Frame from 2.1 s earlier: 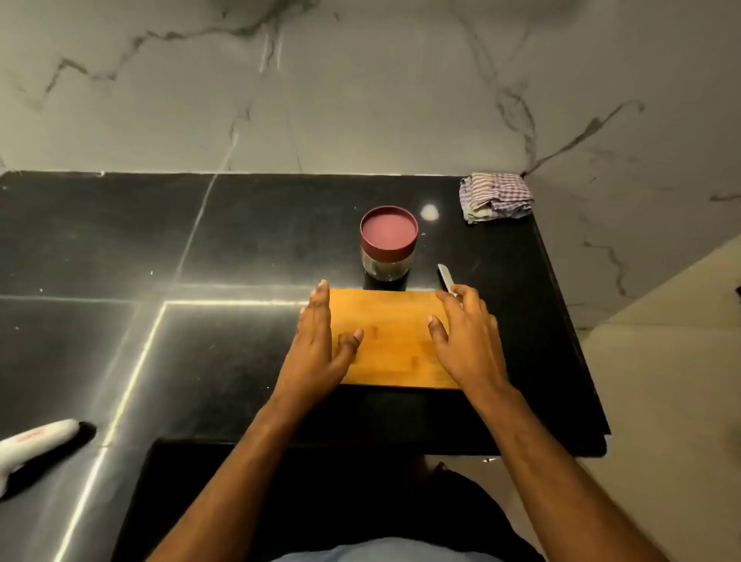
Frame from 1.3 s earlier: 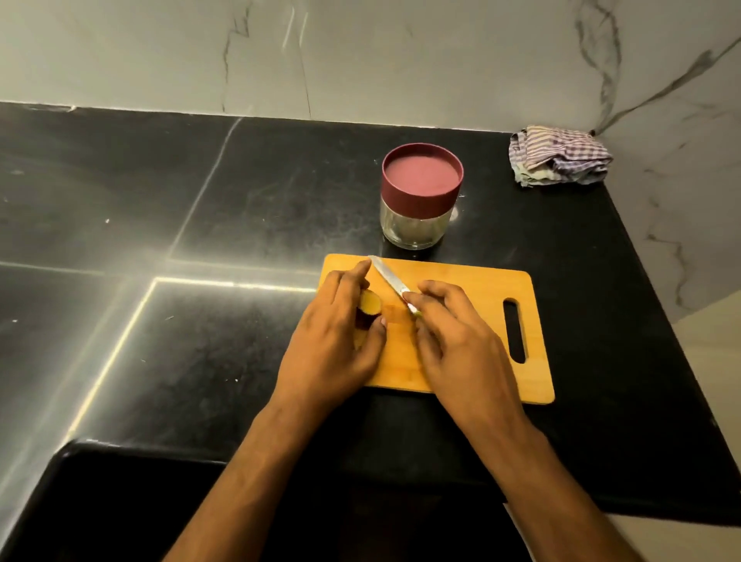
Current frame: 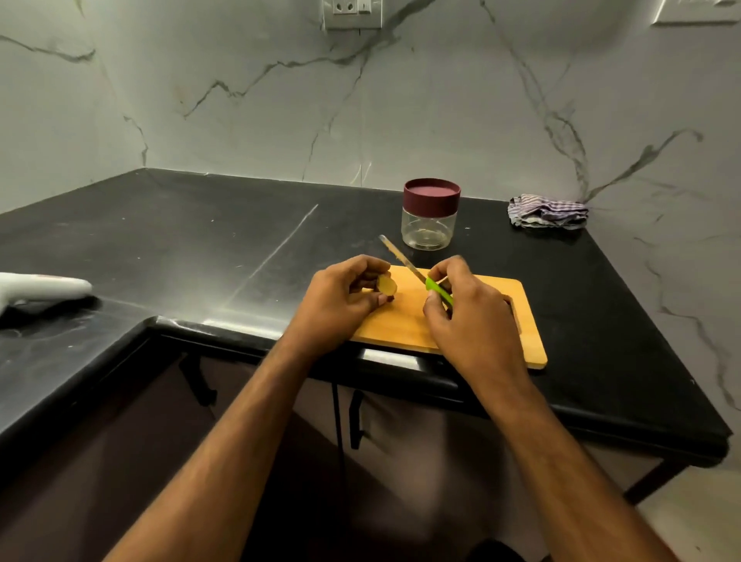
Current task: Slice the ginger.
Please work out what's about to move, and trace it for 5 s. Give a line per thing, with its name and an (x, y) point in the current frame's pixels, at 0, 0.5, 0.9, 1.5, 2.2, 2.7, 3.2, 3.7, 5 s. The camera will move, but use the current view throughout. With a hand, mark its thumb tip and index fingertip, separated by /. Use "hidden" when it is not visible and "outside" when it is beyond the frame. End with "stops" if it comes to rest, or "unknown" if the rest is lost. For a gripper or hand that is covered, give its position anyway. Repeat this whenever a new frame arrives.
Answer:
green-handled knife: (421, 278) (430, 280) (431, 278) (536, 291) (490, 313) (507, 302) (490, 304) (493, 308) (478, 288)
piece of ginger root: (386, 285) (384, 285) (393, 276) (464, 285) (468, 278) (472, 294) stops
left hand: (386, 296)/(389, 267) (390, 296)/(391, 263) (406, 286)/(391, 252) (476, 292)/(470, 266) (481, 285)/(479, 255) (481, 291)/(479, 271) (471, 292)/(471, 277) (466, 290)/(472, 286) (465, 295)/(474, 292)
right hand: (427, 291)/(431, 275) (435, 288)/(437, 275) (436, 285)/(436, 269) (543, 308)/(544, 275) (503, 313)/(496, 298) (511, 311)/(505, 290) (492, 307)/(490, 286) (498, 314)/(497, 290) (483, 290)/(475, 301)

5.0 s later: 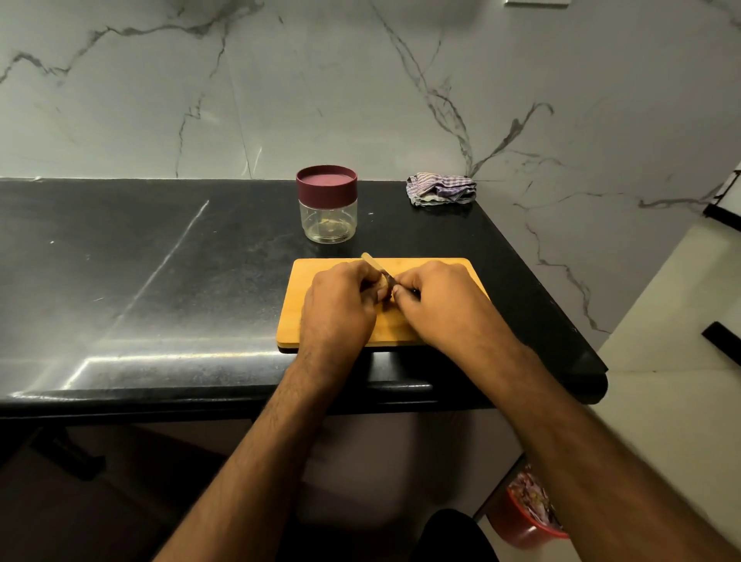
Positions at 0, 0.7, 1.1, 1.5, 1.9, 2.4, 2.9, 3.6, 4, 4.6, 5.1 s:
green-handled knife: (389, 279) (395, 291) (397, 293) (397, 292) (397, 292) (398, 294) (401, 303) (414, 315) (416, 309) (432, 307) (407, 306)
ginger slice: hidden hidden hidden hidden hidden hidden hidden (394, 286) (397, 280) (411, 287) (412, 285)
left hand: (377, 288)/(385, 284) (378, 291)/(387, 289) (380, 286)/(385, 279) (382, 287)/(386, 276) (380, 283)/(385, 276) (379, 284)/(384, 275) (382, 283)/(383, 272) (383, 283)/(380, 269) (385, 282)/(381, 264) (388, 287)/(394, 271) (376, 285)/(384, 276)
right hand: (394, 282)/(388, 293) (400, 292)/(388, 295) (402, 295)/(391, 289) (403, 295)/(392, 287) (403, 293)/(389, 299) (401, 295)/(390, 297) (409, 311)/(402, 305) (428, 324)/(417, 311) (426, 316)/(416, 304) (441, 317)/(434, 302) (411, 313)/(405, 293)

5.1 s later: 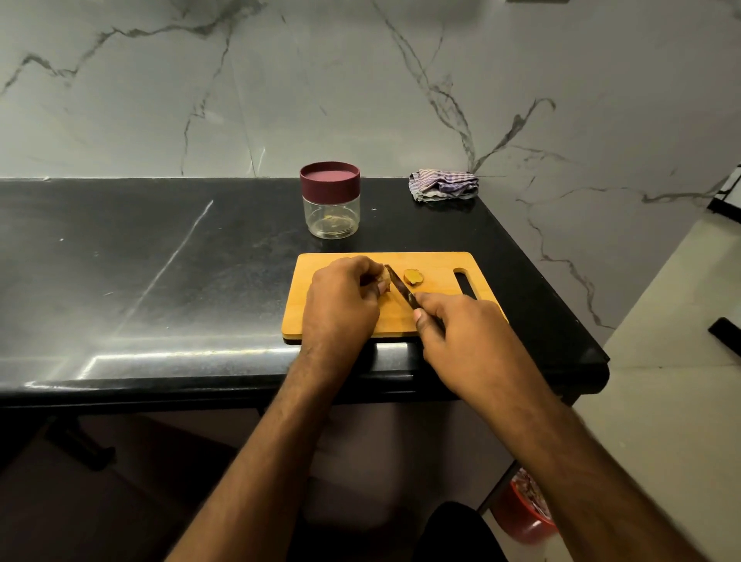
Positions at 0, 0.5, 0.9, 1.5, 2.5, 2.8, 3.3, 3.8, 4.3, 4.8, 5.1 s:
green-handled knife: (409, 297) (407, 290) (400, 282) (392, 277) (408, 304) (423, 298) (402, 295) (402, 287) (392, 279) (400, 285) (394, 280)
ginger slice: hidden hidden hidden hidden (388, 274) (404, 270) stops
right hand: (413, 303)/(407, 284) (413, 297)/(408, 271) (404, 286)/(399, 278) (399, 280)/(392, 284) (418, 311)/(411, 303) (431, 301)/(425, 293) (404, 297)/(399, 287) (410, 290)/(403, 271) (399, 284)/(395, 275) (407, 288)/(400, 273) (401, 283)/(394, 279)

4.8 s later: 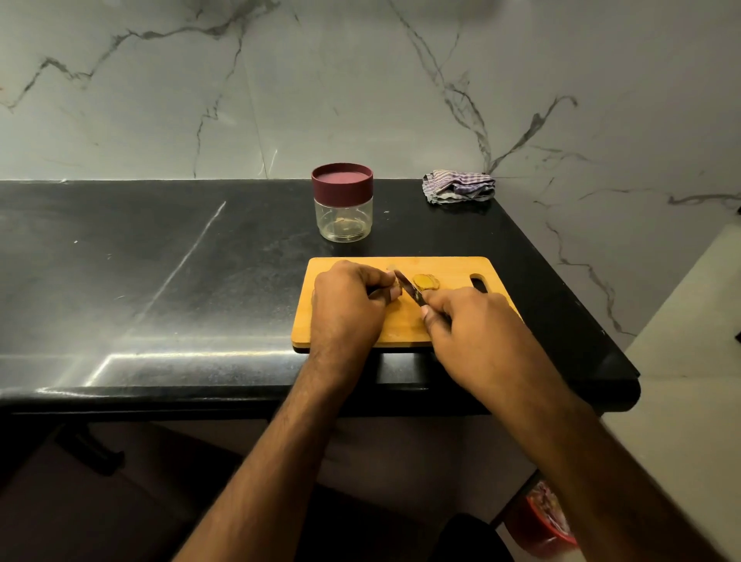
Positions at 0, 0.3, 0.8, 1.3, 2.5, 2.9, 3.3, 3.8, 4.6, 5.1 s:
right hand: (422, 297)/(414, 281) (415, 291)/(407, 286) (411, 290)/(403, 286) (407, 292)/(402, 299) (423, 309)/(415, 294) (421, 299)/(416, 276) (418, 301)/(412, 280) (418, 299)/(414, 277) (417, 304)/(412, 282) (425, 301)/(421, 280)

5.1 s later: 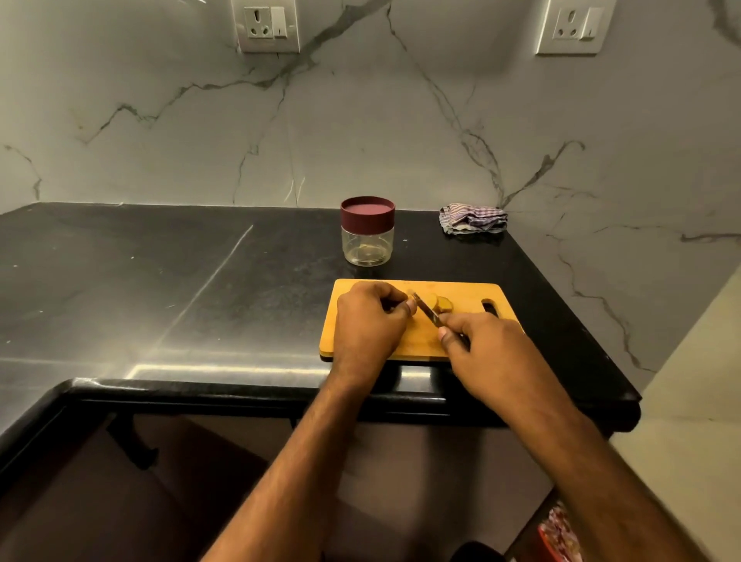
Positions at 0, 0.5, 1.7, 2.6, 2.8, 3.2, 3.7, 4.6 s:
green-handled knife: (432, 315) (432, 315) (382, 305) (349, 305) (358, 312) (373, 308) (387, 317) (380, 316)
piece of ginger root: (410, 300) (409, 304) (363, 299) (328, 301) (335, 301) (348, 305) (365, 307) (365, 310)
left hand: (413, 298)/(408, 296) (412, 299)/(409, 296) (369, 296)/(369, 293) (333, 295)/(328, 293) (343, 298)/(337, 294) (353, 301)/(344, 296) (368, 302)/(364, 293) (367, 306)/(366, 299)
right hand: (441, 319)/(437, 300) (441, 320)/(440, 298) (396, 312)/(382, 303) (355, 312)/(352, 295) (363, 315)/(355, 315) (376, 313)/(374, 303) (393, 322)/(388, 307) (385, 323)/(382, 301)

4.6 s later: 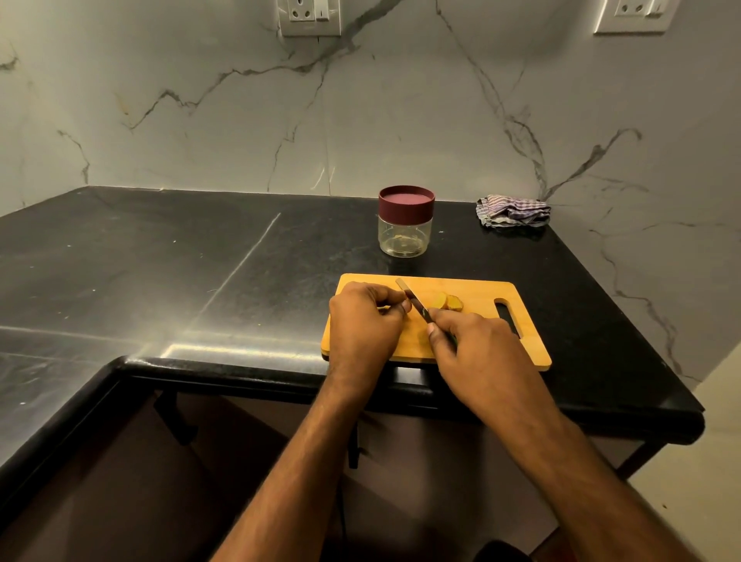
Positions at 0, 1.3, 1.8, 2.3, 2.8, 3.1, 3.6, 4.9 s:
green-handled knife: (421, 309) (424, 312) (426, 315) (424, 314) (416, 314) (428, 325) (451, 316) (429, 322)
ginger slice: hidden hidden hidden hidden hidden (407, 300) (434, 290) (434, 297)
right hand: (427, 316)/(424, 294) (433, 315)/(423, 310) (434, 318)/(423, 313) (430, 317)/(421, 310) (421, 314)/(413, 312) (437, 330)/(425, 325) (460, 322)/(450, 318) (434, 326)/(427, 307)

